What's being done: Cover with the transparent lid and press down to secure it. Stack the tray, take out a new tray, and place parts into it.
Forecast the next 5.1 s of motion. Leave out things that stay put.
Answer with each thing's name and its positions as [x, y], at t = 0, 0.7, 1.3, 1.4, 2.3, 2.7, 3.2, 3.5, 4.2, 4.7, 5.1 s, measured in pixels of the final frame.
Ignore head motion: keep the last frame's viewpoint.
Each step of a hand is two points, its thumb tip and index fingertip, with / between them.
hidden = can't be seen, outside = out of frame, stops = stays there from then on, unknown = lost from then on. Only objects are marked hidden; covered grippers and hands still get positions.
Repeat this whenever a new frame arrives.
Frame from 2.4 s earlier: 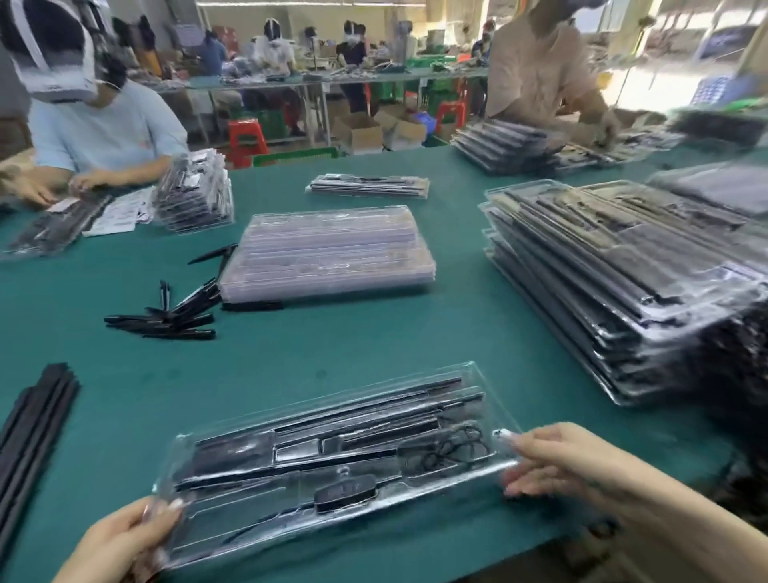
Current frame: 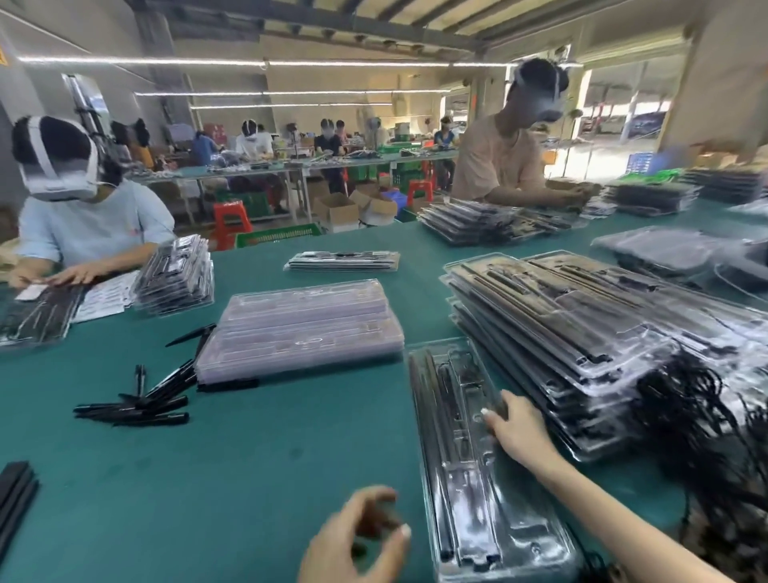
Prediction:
filled clear plastic tray: hidden [484, 426] [452, 409] [444, 405] [372, 333] stops
stack of empty clear trays: [302, 333] [302, 333] [302, 333] [302, 333] [281, 328] [271, 337] stops
open clear clamshell tray: hidden hidden hidden hidden hidden hidden [265, 330] [266, 331] [272, 329] [264, 292] [265, 285]

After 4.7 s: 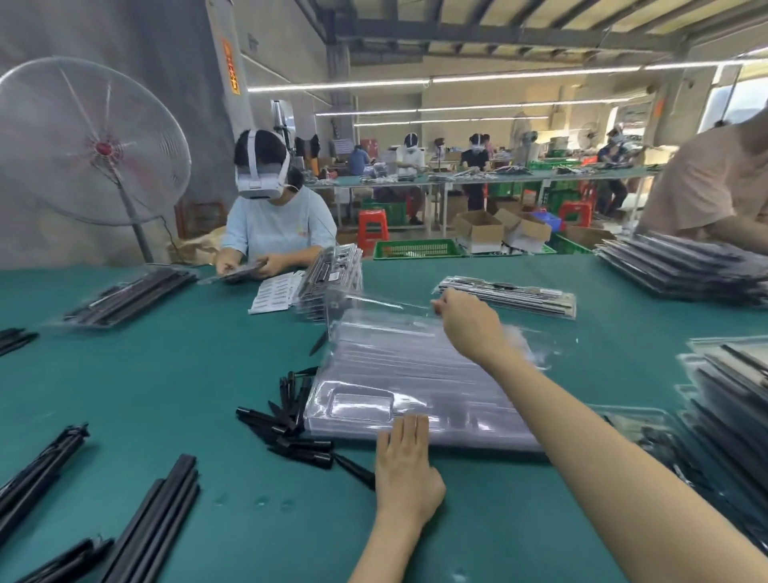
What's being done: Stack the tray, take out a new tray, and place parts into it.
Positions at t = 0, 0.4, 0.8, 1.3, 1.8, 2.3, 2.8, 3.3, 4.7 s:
open clear clamshell tray: [432, 331] [435, 322] [462, 386] [519, 520] outside outside stops
left hand: [436, 491]/[421, 432] [444, 442]/[431, 391] [440, 438]/[429, 392] [226, 469]/[250, 440] [178, 541]/[163, 522] [190, 475]/[194, 519] outside/[259, 520] outside outside

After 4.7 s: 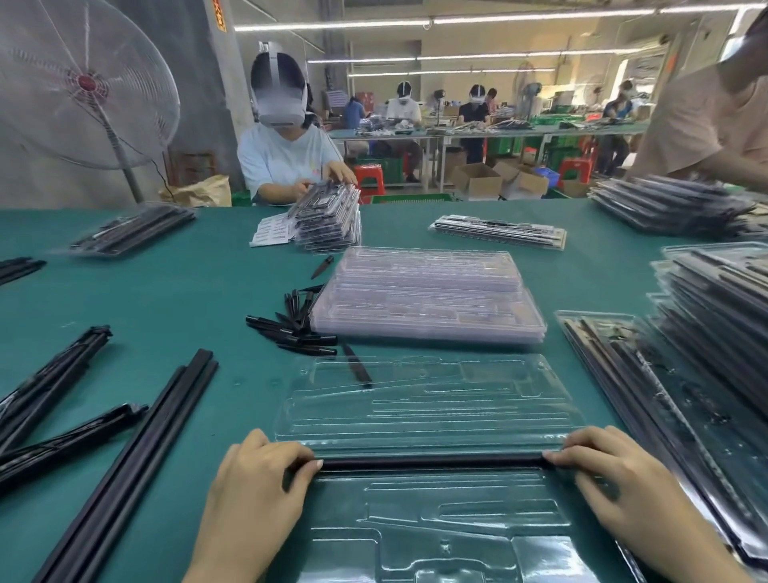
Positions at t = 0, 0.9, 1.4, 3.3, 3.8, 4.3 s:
short black plastic spike: [306, 350] [309, 346] [410, 337] [498, 507] stops
folded black lamp with cable: [66, 445] [66, 445] [66, 445] outside outside hidden
left hand: [321, 483]/[318, 483] [323, 345]/[324, 338] [427, 344]/[435, 327] [101, 436]/[85, 413] unknown
right hand: [576, 491]/[550, 477] [563, 475]/[542, 463] [565, 465]/[539, 456] [502, 467]/[485, 455] [413, 465]/[395, 463] outside/[63, 501]

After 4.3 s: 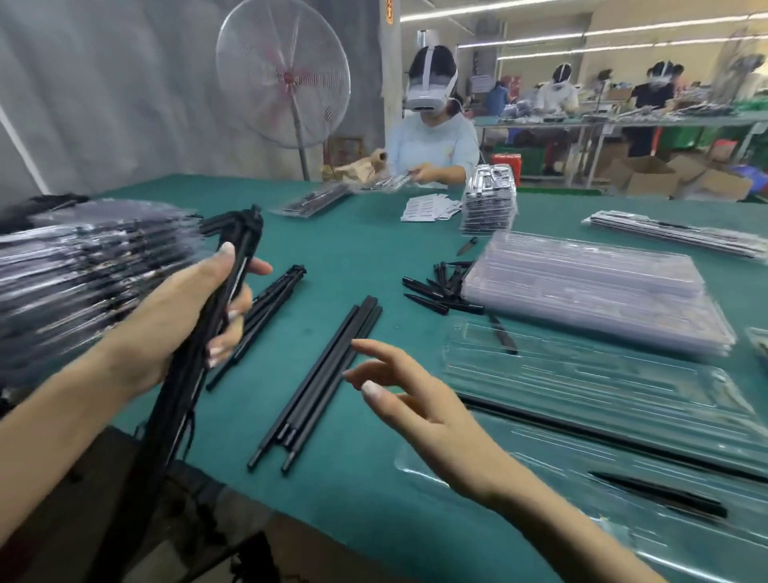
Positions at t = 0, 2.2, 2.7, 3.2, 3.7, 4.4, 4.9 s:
folded black lamp with cable: [180, 385] hidden [604, 433] [607, 435] [605, 440] [602, 446] [612, 449]

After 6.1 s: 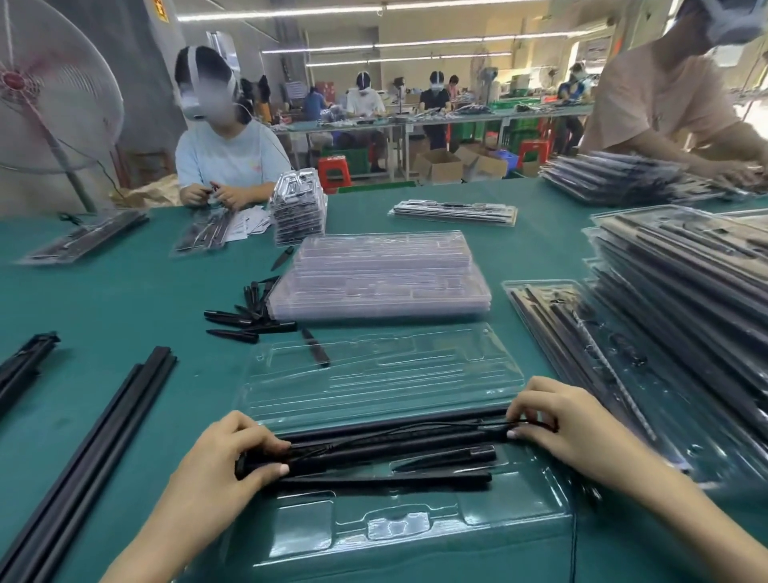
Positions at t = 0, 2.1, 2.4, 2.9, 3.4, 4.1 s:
folded black lamp with cable: [384, 453] [373, 459] [369, 454] [345, 445] stops
left hand: [287, 476]/[291, 462] [93, 507]/[132, 465] [296, 505]/[305, 491] [316, 525]/[351, 504] [345, 490]/[362, 475] [340, 502]/[362, 489]
right hand: [505, 435]/[509, 430] [493, 395]/[498, 394] [489, 394]/[495, 392] [470, 387]/[481, 380] [484, 404]/[489, 404] [482, 401]/[491, 401]

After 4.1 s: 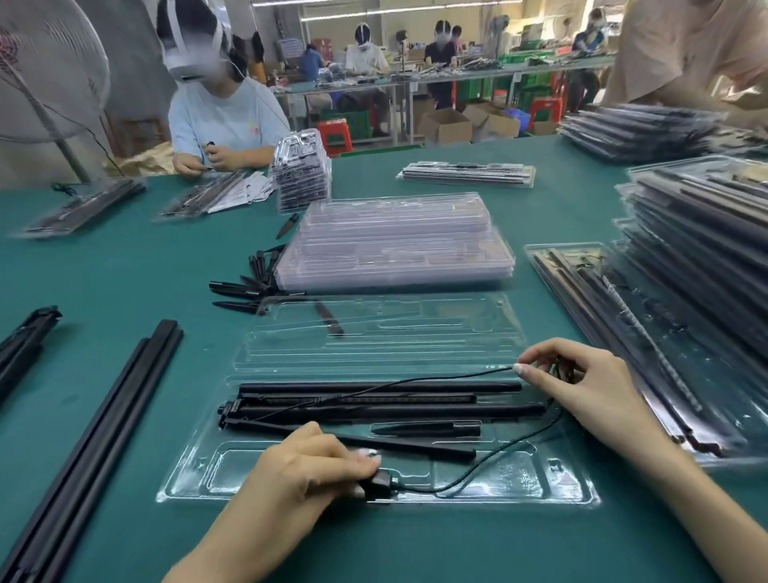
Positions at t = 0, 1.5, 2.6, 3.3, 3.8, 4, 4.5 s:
left hand: [366, 479]/[388, 466] [387, 428]/[387, 366] [384, 444]/[410, 403] [380, 445]/[407, 403] [377, 443]/[407, 398] [377, 442]/[407, 397] [382, 458]/[419, 440]
right hand: [513, 372]/[523, 372] [573, 383]/[545, 366] [584, 387]/[547, 353] [561, 368]/[547, 380] [537, 366]/[507, 380] [542, 352]/[512, 358] [499, 361]/[471, 371]

